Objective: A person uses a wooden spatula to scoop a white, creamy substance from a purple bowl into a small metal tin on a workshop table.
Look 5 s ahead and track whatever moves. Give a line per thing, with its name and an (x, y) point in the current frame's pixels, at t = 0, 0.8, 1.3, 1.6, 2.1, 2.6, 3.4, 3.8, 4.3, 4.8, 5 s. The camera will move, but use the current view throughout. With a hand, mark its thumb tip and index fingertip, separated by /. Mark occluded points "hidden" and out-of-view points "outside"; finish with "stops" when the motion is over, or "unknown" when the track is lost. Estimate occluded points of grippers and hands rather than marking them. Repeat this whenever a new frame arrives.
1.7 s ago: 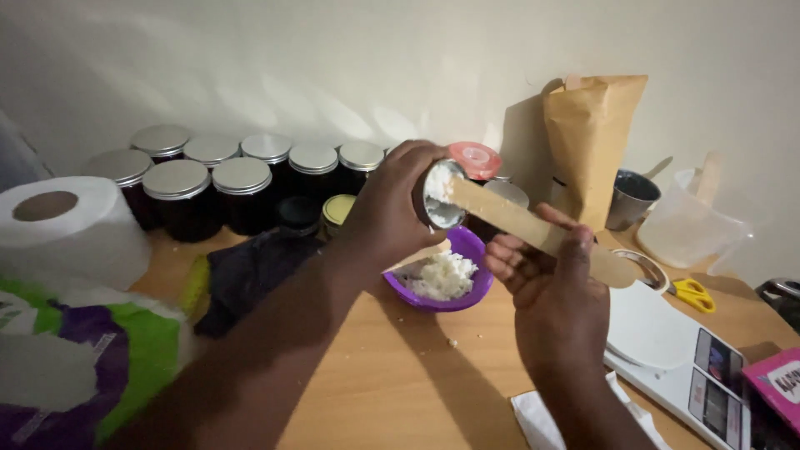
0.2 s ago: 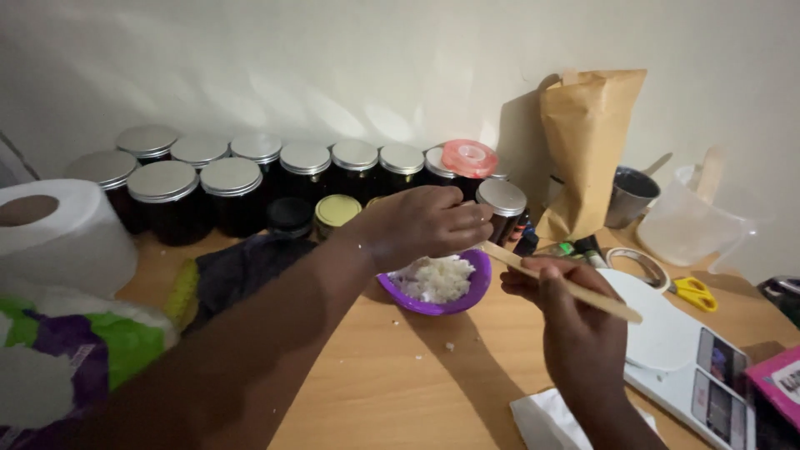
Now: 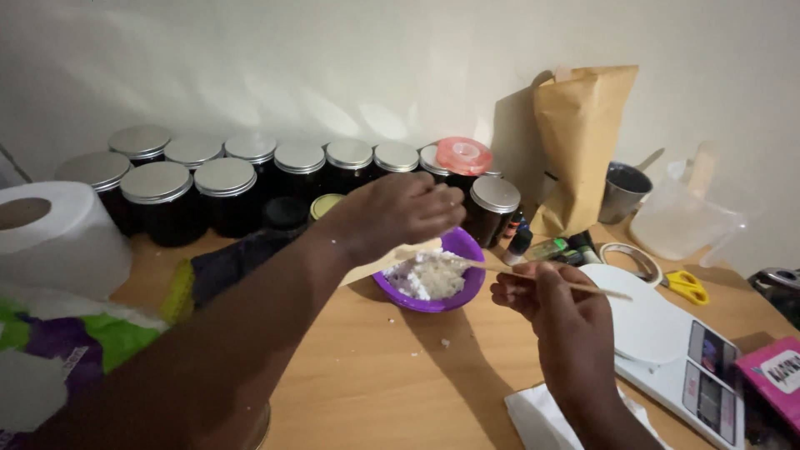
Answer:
wooden spatula: (535, 276) (509, 324) (489, 320) (476, 335) (421, 316) (502, 255) (529, 281) (481, 273) (519, 258) (481, 280) (536, 286)
wooden spatula: (379, 262) (379, 262) (363, 265) (354, 279) (359, 273) (377, 273) (370, 284) (361, 280) (354, 279) (349, 279) (344, 278)
left hand: (421, 203)/(458, 211) (466, 432)/(430, 332) (309, 260)/(327, 252) (324, 264)/(331, 263) (325, 265)/(360, 274) (350, 257)/(386, 277) (335, 265)/(368, 276) (331, 262)/(367, 271) (323, 258)/(365, 261) (317, 260)/(359, 263) (316, 261)/(355, 261)
right hand: (541, 266)/(514, 274) (504, 327)/(504, 307) (495, 327)/(488, 301) (470, 336)/(453, 302) (424, 368)/(402, 306) (509, 250)/(496, 241) (536, 258)/(511, 281) (496, 250)/(471, 271) (515, 260)/(502, 244) (498, 257)/(460, 275) (536, 248)/(489, 278)

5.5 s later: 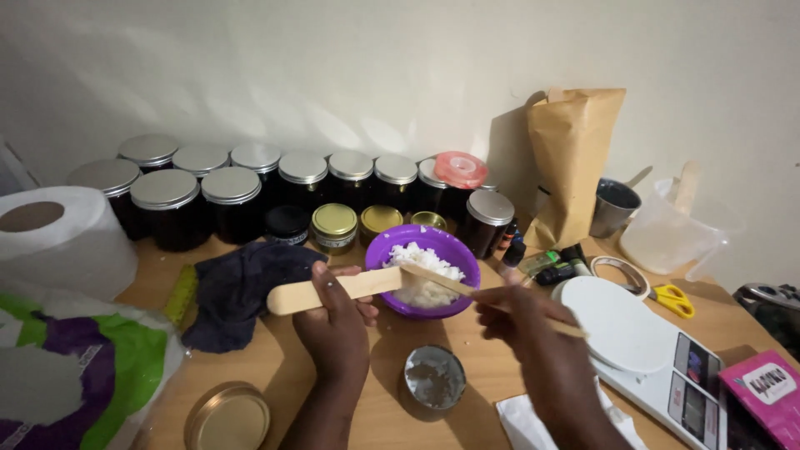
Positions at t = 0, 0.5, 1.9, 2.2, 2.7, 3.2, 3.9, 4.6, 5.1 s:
wooden spatula: (491, 300) (497, 326) (435, 341) (479, 298) (481, 289) (498, 287) (501, 300) (509, 296) (510, 299)
wooden spatula: (350, 286) (359, 281) (349, 290) (346, 288) (351, 288) (355, 289) (350, 285) (355, 267) (354, 264)
left hand: (321, 267)/(357, 270) (358, 266)/(360, 246) (311, 262)/(321, 305) (308, 260)/(318, 306) (307, 250)/(334, 281) (309, 254)/(329, 287) (304, 251)/(323, 279) (356, 259)/(338, 242) (311, 259)/(334, 263)
right hand: (514, 279)/(473, 299) (496, 321)/(487, 308) (436, 339)/(430, 349) (490, 309)/(476, 289) (479, 279)/(481, 299) (506, 279)/(500, 281) (504, 299)/(491, 290) (509, 296)/(500, 280) (514, 304)/(512, 286)

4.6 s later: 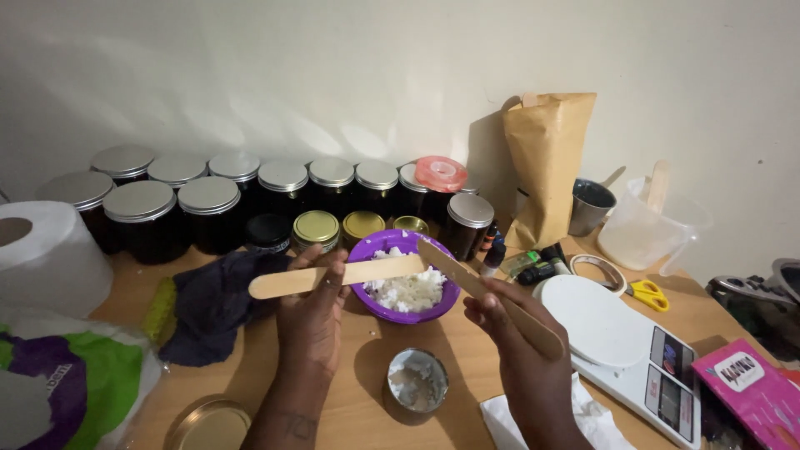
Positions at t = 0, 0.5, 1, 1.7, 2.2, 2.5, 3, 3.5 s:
wooden spatula: (489, 299) (489, 301) (446, 309) (445, 272) stops
wooden spatula: (338, 275) (336, 272) (321, 292) (328, 293) (463, 300) (450, 329) (480, 352) (484, 363)
left hand: (338, 267)/(320, 249) (291, 269)/(316, 272) (272, 265)/(298, 309) (287, 261)/(312, 281) (476, 405)/(390, 261) (447, 430)/(384, 333) (437, 424)/(404, 335) (443, 425)/(403, 340)
right hand: (488, 298)/(480, 283) (492, 306)/(490, 289) (458, 326)/(439, 312) (493, 283)/(516, 260) (451, 310)/(459, 299) (448, 330)/(449, 324) (491, 331)/(468, 350) (531, 325)/(496, 314)

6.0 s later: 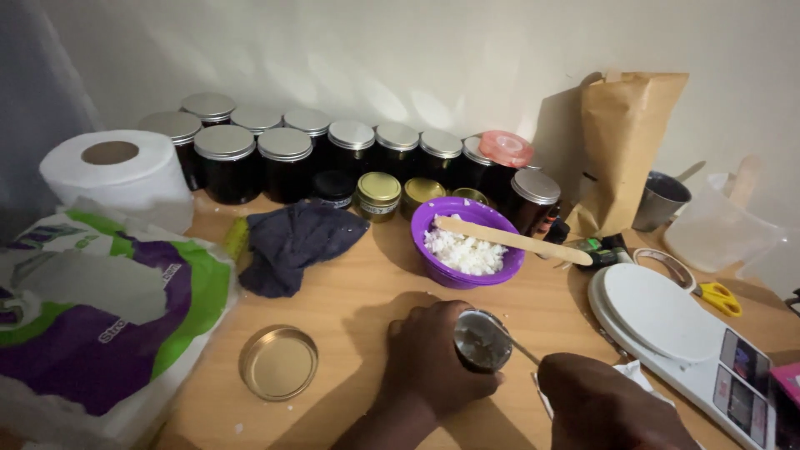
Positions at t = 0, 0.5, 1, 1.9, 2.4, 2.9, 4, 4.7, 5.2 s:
wooden spatula: hidden hidden (522, 347) (523, 344) (523, 342) (540, 325) (522, 337) (528, 337) (512, 336)
left hand: (499, 379)/(477, 329) (499, 383)/(477, 327) (499, 386)/(481, 317) (500, 390)/(483, 321) (495, 389)/(482, 339) (500, 399)/(486, 327) (496, 399)/(474, 341) (490, 400)/(473, 348) (490, 399)/(474, 329)

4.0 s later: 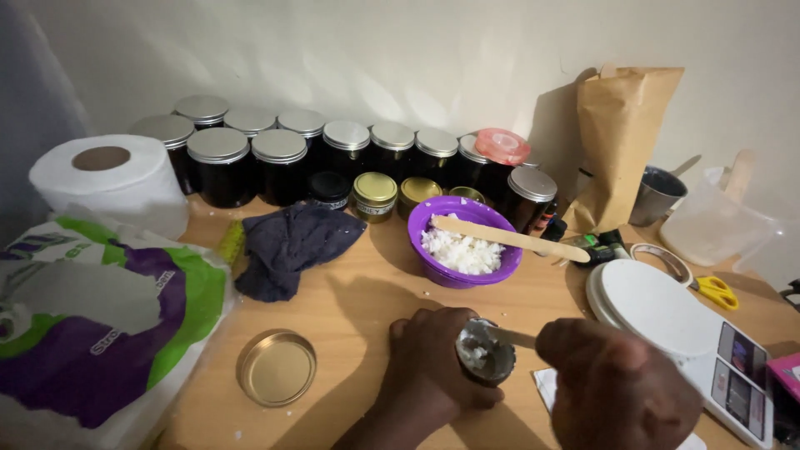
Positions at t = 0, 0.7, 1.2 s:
right hand: (598, 351)/(588, 361) (614, 372)/(595, 376) (576, 380)/(548, 431)

